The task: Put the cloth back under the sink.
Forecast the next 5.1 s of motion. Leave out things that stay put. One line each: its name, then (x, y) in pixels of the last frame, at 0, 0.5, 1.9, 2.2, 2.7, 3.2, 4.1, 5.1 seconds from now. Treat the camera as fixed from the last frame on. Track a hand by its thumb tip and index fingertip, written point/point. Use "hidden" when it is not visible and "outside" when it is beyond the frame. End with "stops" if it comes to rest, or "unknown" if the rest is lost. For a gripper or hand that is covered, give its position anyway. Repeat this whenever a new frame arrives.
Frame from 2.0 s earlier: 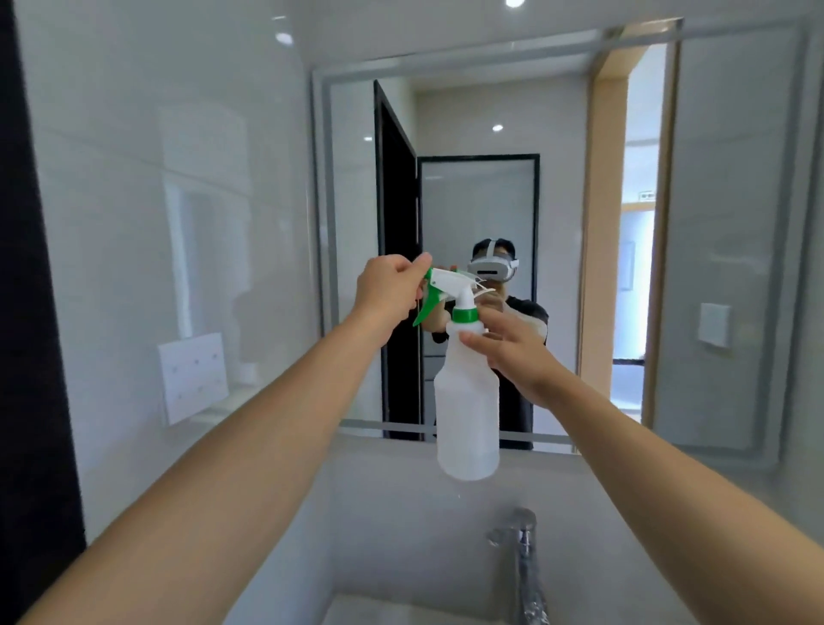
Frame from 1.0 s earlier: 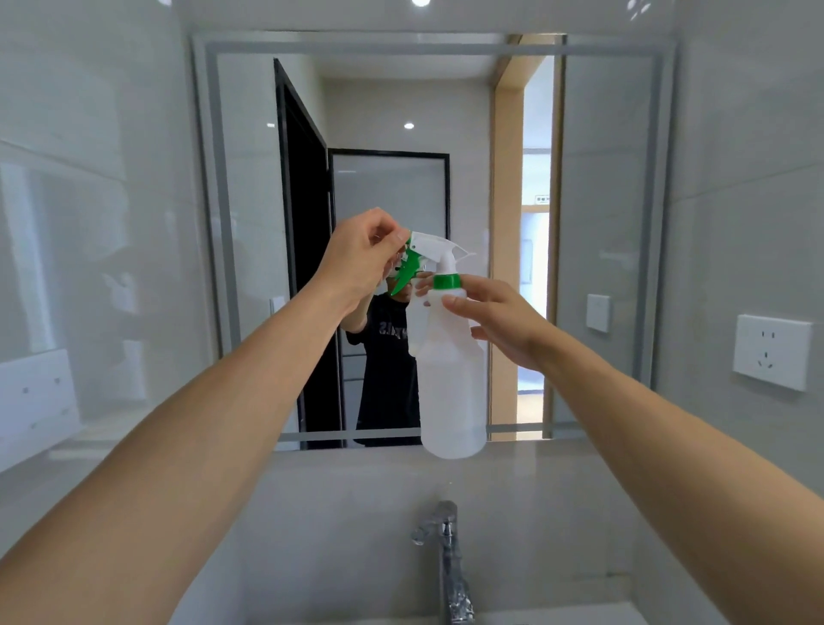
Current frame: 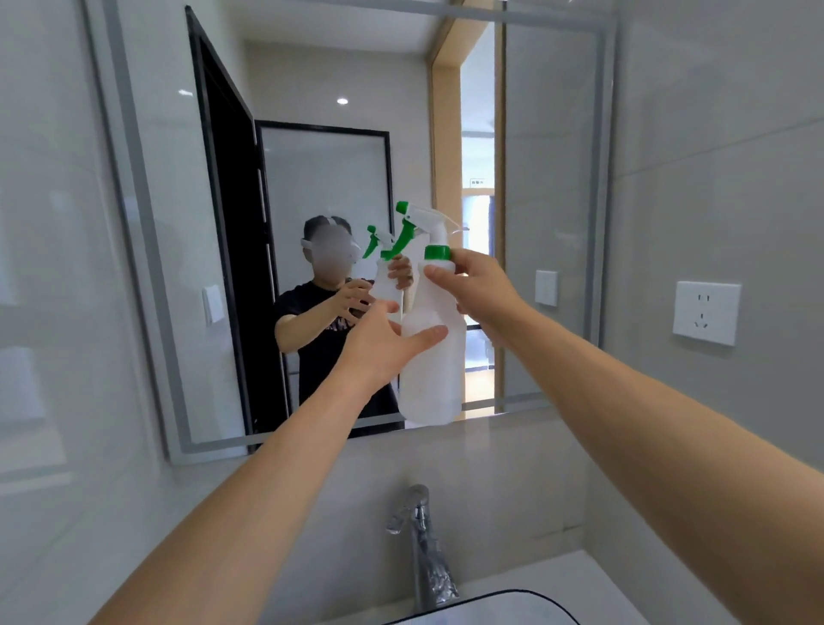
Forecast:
white spray bottle with green trigger: (433, 329) (523, 318) (678, 388) (788, 440) outside outside outside outside
left hand: (444, 324)/(403, 306) (535, 331)/(491, 316) (666, 411)/(642, 386) (759, 465)/(750, 432) outside outside outside outside
right hand: (427, 265)/(424, 263) (532, 270)/(522, 291) (679, 395)/(684, 379) (785, 463)/(806, 428) outside outside outside outside

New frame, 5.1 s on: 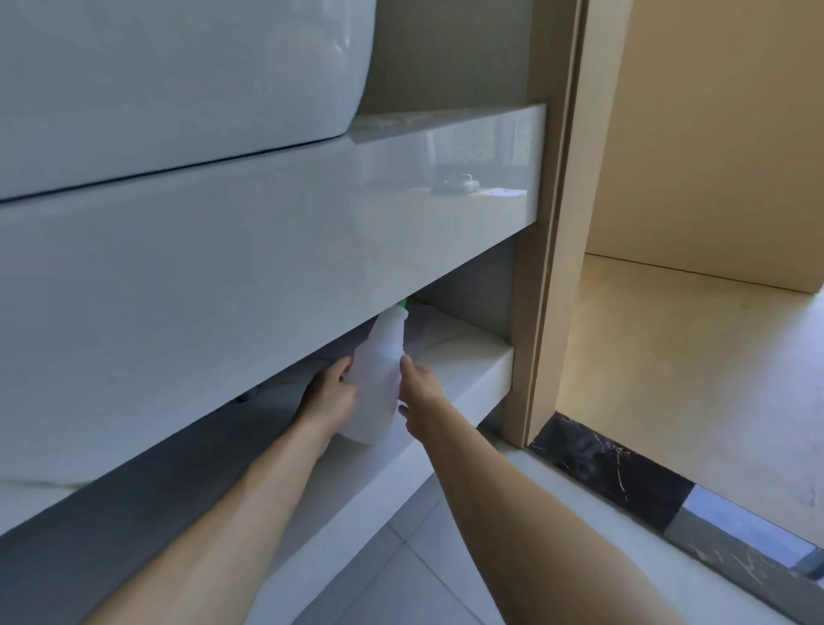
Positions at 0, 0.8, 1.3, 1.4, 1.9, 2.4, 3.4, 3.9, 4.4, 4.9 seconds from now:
white spray bottle with green trigger: (379, 361) (357, 357) (365, 353) stops
left hand: (357, 380)/(363, 355) (353, 402)/(343, 369) (311, 378)/(346, 369) (309, 379)/(345, 370) (296, 389)/(341, 381) (306, 396)/(349, 390) outside unknown
right hand: (402, 357)/(393, 371) (386, 353)/(383, 352) (406, 358)/(381, 367) (416, 357)/(389, 360) (445, 357)/(401, 362) (464, 351)/(418, 360) outside outside outside outside

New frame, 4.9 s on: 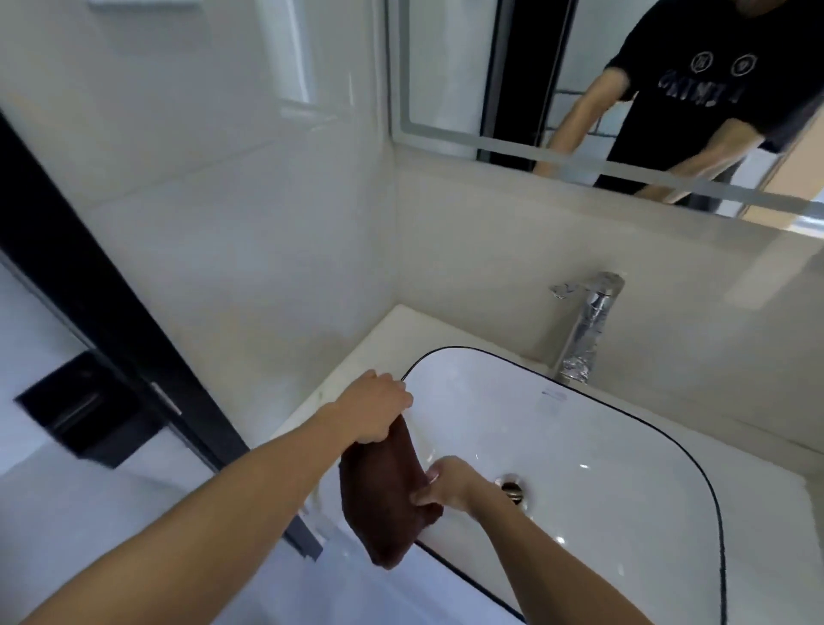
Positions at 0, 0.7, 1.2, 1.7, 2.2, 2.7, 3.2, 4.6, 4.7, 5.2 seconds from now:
dark brown cloth: (384, 490) (335, 488) outside outside outside (398, 595) (428, 559) (435, 540) stops
left hand: (378, 414)/(398, 405) (259, 477)/(268, 465) outside outside outside (369, 590)/(372, 587) (408, 548)/(402, 523) (433, 538)/(432, 512) stops
right hand: (413, 498)/(432, 496) (381, 476)/(387, 472) outside outside outside (428, 617)/(432, 595) (463, 573)/(475, 549) (437, 563)/(458, 534) stops

